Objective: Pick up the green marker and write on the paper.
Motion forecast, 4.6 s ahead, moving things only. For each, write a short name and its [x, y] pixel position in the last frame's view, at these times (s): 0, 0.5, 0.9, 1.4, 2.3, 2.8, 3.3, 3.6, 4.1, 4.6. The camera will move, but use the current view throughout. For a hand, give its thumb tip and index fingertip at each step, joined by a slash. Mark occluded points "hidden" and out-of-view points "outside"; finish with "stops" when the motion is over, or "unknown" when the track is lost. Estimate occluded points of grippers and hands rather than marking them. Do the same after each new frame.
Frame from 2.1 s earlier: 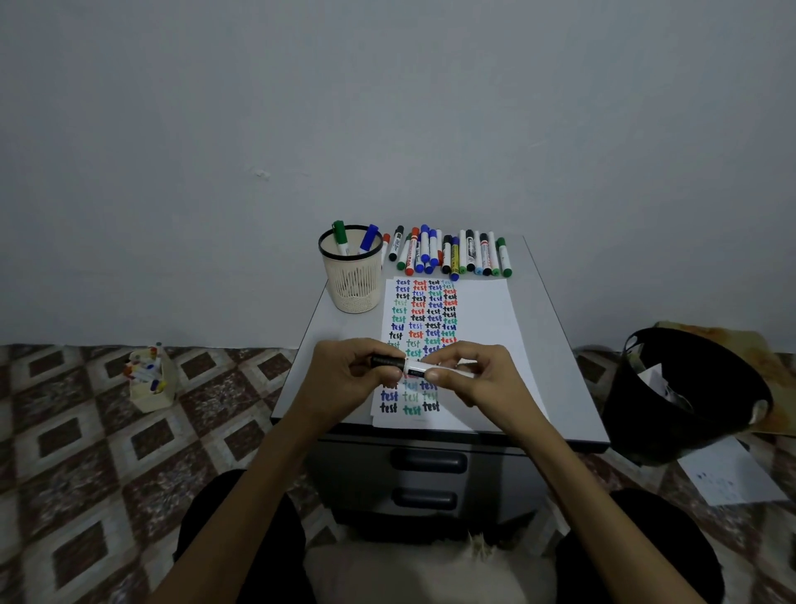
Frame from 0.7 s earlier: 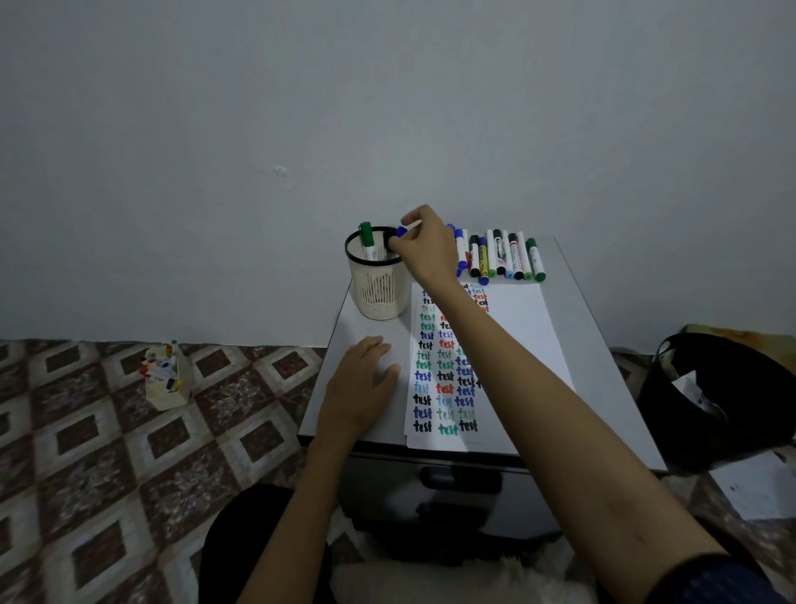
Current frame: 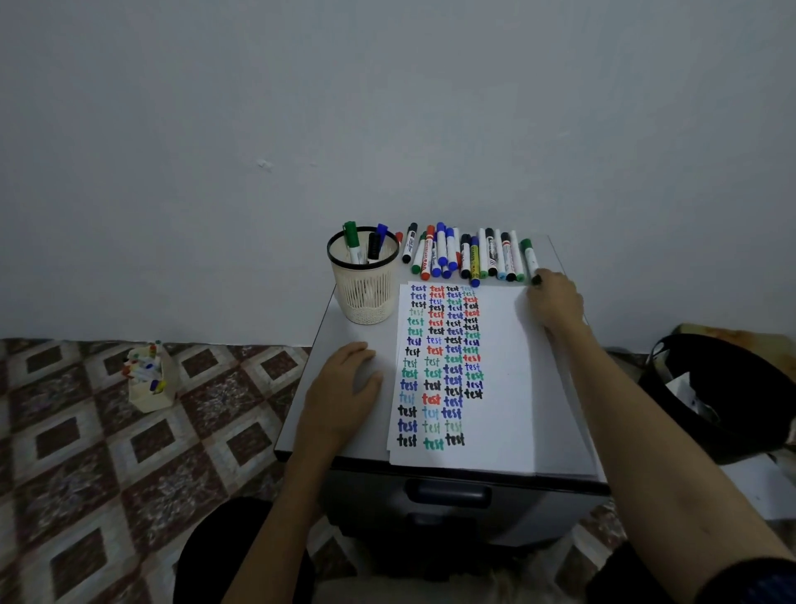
green-capped white marker: [531, 260] [553, 274] [481, 345] [487, 369] [522, 368] [516, 367] [512, 369] [510, 370] [511, 369] [521, 368]
left hand: [378, 370]/[370, 348] [379, 371]/[371, 349] [402, 368]/[398, 338] [466, 395]/[478, 385] [406, 395]/[418, 367] [408, 398]/[415, 379] stops
right hand: [538, 288]/[538, 282] [568, 281]/[576, 278] [528, 331]/[528, 326] [467, 372]/[459, 369] [483, 362]/[488, 356] [471, 379]/[490, 379] [469, 378]/[485, 380] [468, 382]/[484, 382] [468, 382]/[486, 383] [479, 378]/[497, 381]

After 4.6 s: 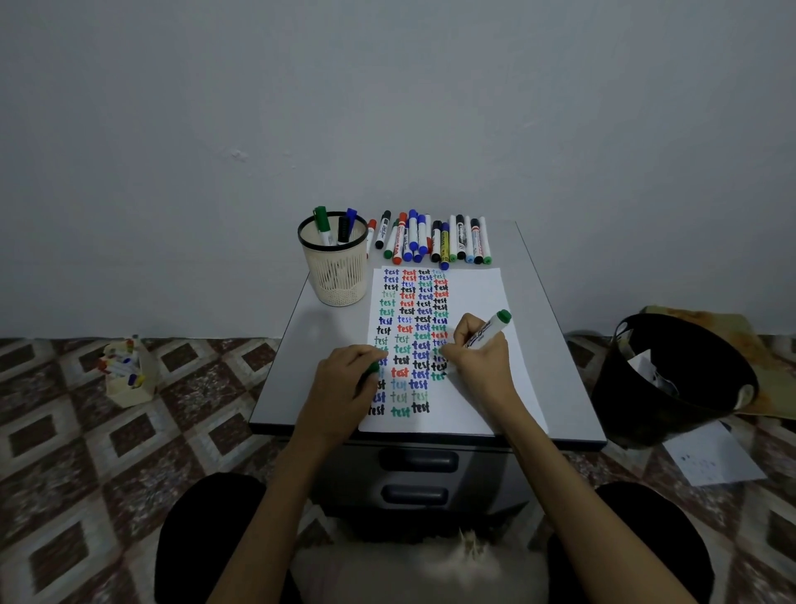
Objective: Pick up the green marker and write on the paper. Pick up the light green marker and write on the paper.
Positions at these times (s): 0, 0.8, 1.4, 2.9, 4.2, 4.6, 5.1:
green-capped white marker: [480, 338] [502, 331] [461, 343] [402, 322] [356, 230] stops
white marker with light green ends: [485, 239] [485, 239] [485, 239] [485, 239] [485, 239] [485, 237] [506, 244]
left hand: [375, 371]/[383, 353] [382, 372]/[385, 352] [378, 367]/[377, 346] [372, 350]/[357, 317] [372, 357]/[361, 325] [373, 355]/[361, 325] [374, 356]/[371, 330]
right hand: [444, 351]/[460, 351] [461, 333]/[481, 335] [443, 342]/[442, 335] [398, 319]/[393, 312] [500, 268]/[488, 259] [499, 261]/[495, 258] [515, 251]/[517, 246]

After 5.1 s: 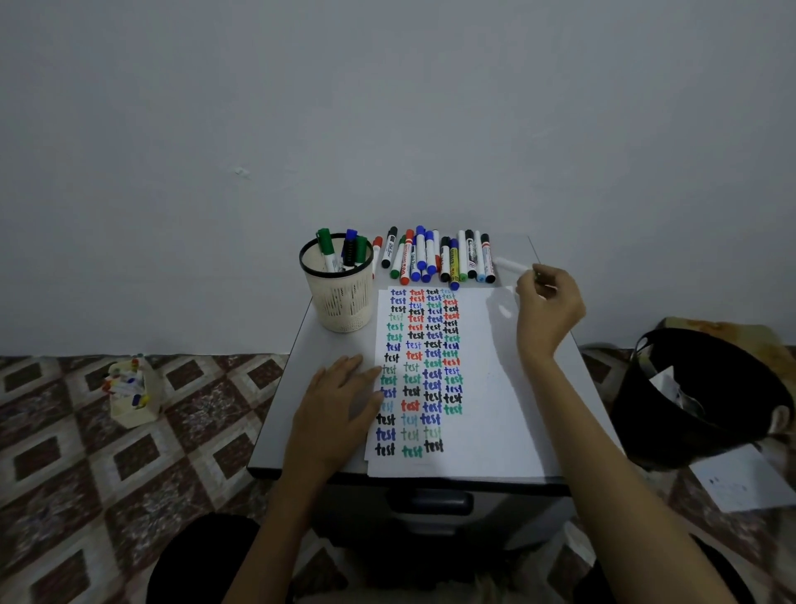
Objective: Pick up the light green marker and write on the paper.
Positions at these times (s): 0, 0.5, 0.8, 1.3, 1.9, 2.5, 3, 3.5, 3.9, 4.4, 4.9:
white marker with light green ends: [522, 270] [465, 384] [468, 392] [510, 387] [514, 379] [503, 380] [513, 380] [507, 378] [512, 375] [510, 374] [521, 383]
left hand: [381, 392]/[378, 361] [402, 395]/[392, 353] [426, 405]/[430, 400] [418, 402]/[428, 386] [375, 408]/[387, 391] [375, 409]/[385, 392] [375, 408]/[385, 392] [374, 408]/[385, 393] [375, 407]/[384, 394] [377, 407]/[385, 393] [370, 423]/[359, 386]
right hand: [531, 274]/[533, 268] [514, 353]/[506, 346] [449, 375]/[443, 376] [465, 362]/[472, 369] [450, 384]/[474, 386] [451, 396]/[472, 393] [455, 396]/[477, 395] [458, 396]/[478, 396] [458, 396]/[481, 396] [463, 388]/[480, 391] [455, 373]/[480, 378]

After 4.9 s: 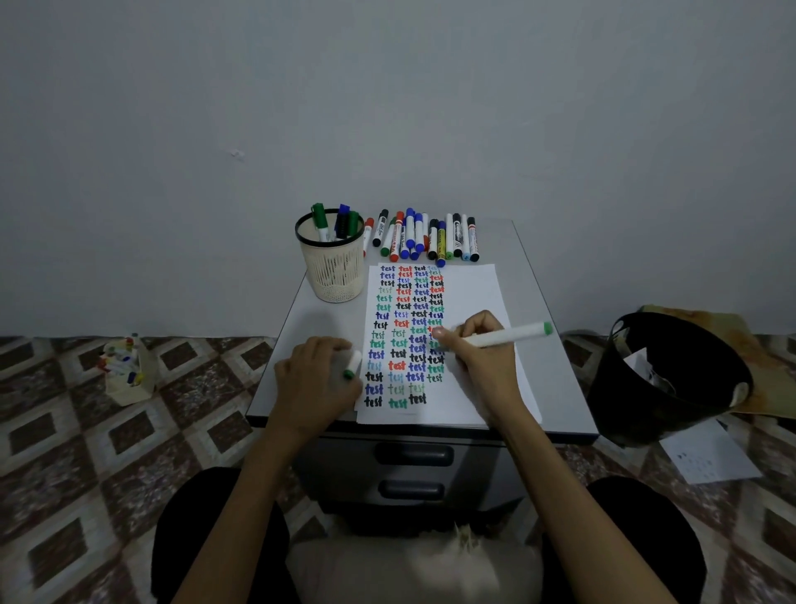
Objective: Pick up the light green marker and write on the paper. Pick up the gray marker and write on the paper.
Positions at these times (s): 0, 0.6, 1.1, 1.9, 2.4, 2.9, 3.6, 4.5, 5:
white marker with light green ends: [495, 338] [464, 336] [441, 345] [441, 341] [398, 343] [367, 158] [356, 217] stops
black-capped board marker with red lettering: [473, 238] [473, 238] [473, 238] [473, 238] [473, 238] [473, 238] [467, 231] [498, 242] [439, 324]
left hand: [359, 376]/[350, 347] [359, 350]/[365, 335] [378, 354]/[382, 343] [381, 342]/[387, 326] [356, 337]/[358, 319] [344, 340]/[333, 314] [346, 341]/[333, 317] [347, 341]/[336, 318] [419, 349]/[426, 358]
right hand: [437, 332]/[460, 337] [445, 337]/[452, 330] [446, 343]/[432, 337] [453, 338]/[446, 333] [392, 352]/[392, 335] [358, 169]/[370, 167] [470, 253]/[468, 237] [531, 234]/[531, 227] [438, 319]/[430, 318]

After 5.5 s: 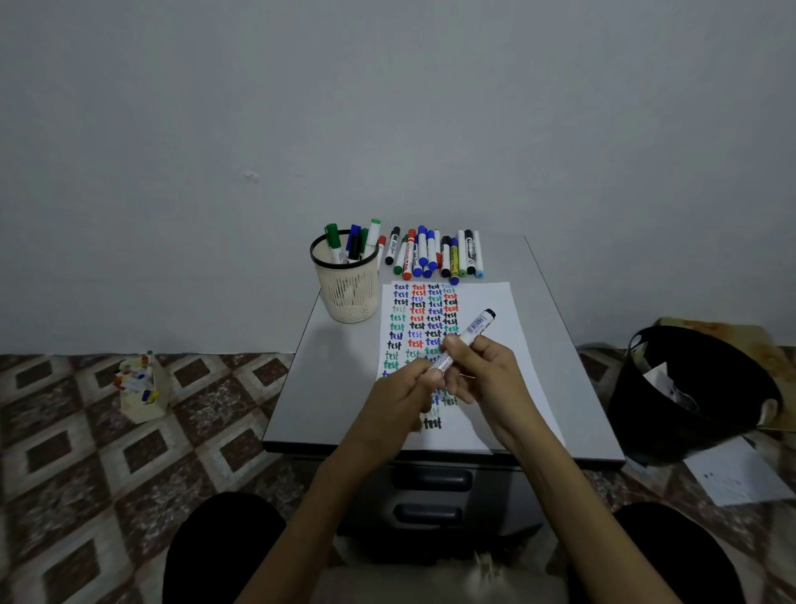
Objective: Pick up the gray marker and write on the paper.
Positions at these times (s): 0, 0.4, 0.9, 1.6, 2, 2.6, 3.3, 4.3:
black-capped board marker with red lettering: [460, 342] [478, 340] [508, 369] [499, 370] [501, 370] [503, 370] [503, 370] [469, 376]
left hand: [438, 373]/[436, 392] [425, 372]/[431, 371] [386, 394]/[400, 381] [385, 395]/[400, 383] [385, 395]/[400, 383] [386, 395]/[400, 384] [386, 395]/[399, 384] [393, 381]/[394, 368]
right hand: [447, 335]/[438, 352] [458, 330]/[463, 341] [446, 370]/[469, 376] [451, 386]/[469, 385] [452, 390]/[471, 387] [459, 387]/[475, 387] [463, 384]/[477, 386] [456, 377]/[459, 371]

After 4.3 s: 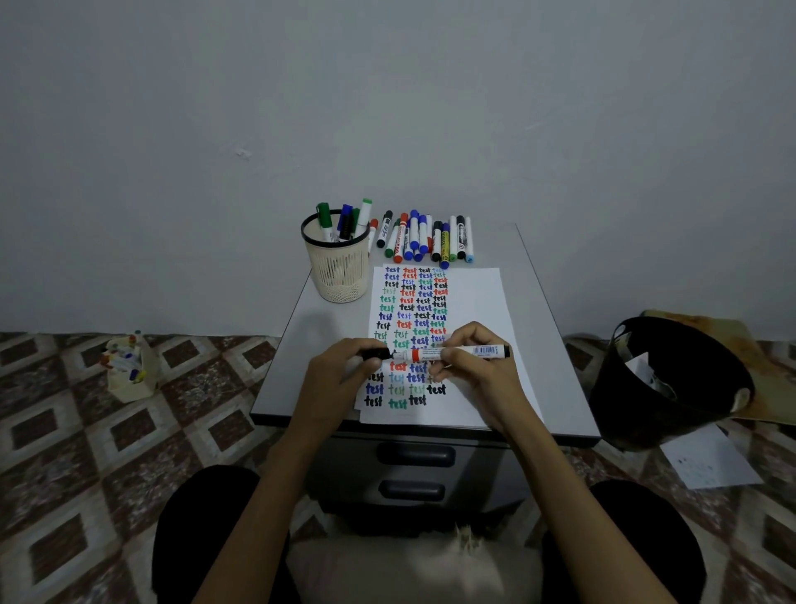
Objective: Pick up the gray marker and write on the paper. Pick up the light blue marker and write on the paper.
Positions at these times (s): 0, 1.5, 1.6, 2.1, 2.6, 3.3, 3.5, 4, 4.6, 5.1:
black-capped board marker with red lettering: [454, 354] [377, 269] [372, 215] [352, 218] [364, 223] stops
white marker with light blue ends: [469, 239] [469, 239] [469, 239] [469, 239] [469, 239] [475, 237] [497, 239] [461, 317] [446, 318] [493, 357]
left hand: [380, 357]/[382, 345] [361, 344]/[343, 308] [368, 348]/[355, 317] [370, 352]/[359, 322] [367, 351]/[357, 322] [369, 353]/[361, 327] [368, 356]/[366, 334] [372, 349]/[367, 335] [424, 349]/[431, 354] [378, 363]/[387, 344]
right hand: [442, 354]/[445, 349] [380, 275]/[383, 268] [369, 220]/[376, 205] [337, 226]/[359, 222] [449, 259]/[454, 247] [487, 249]/[488, 244] [513, 232]/[516, 229] [524, 280]/[506, 289] [428, 320]/[422, 327] [446, 346]/[455, 346]

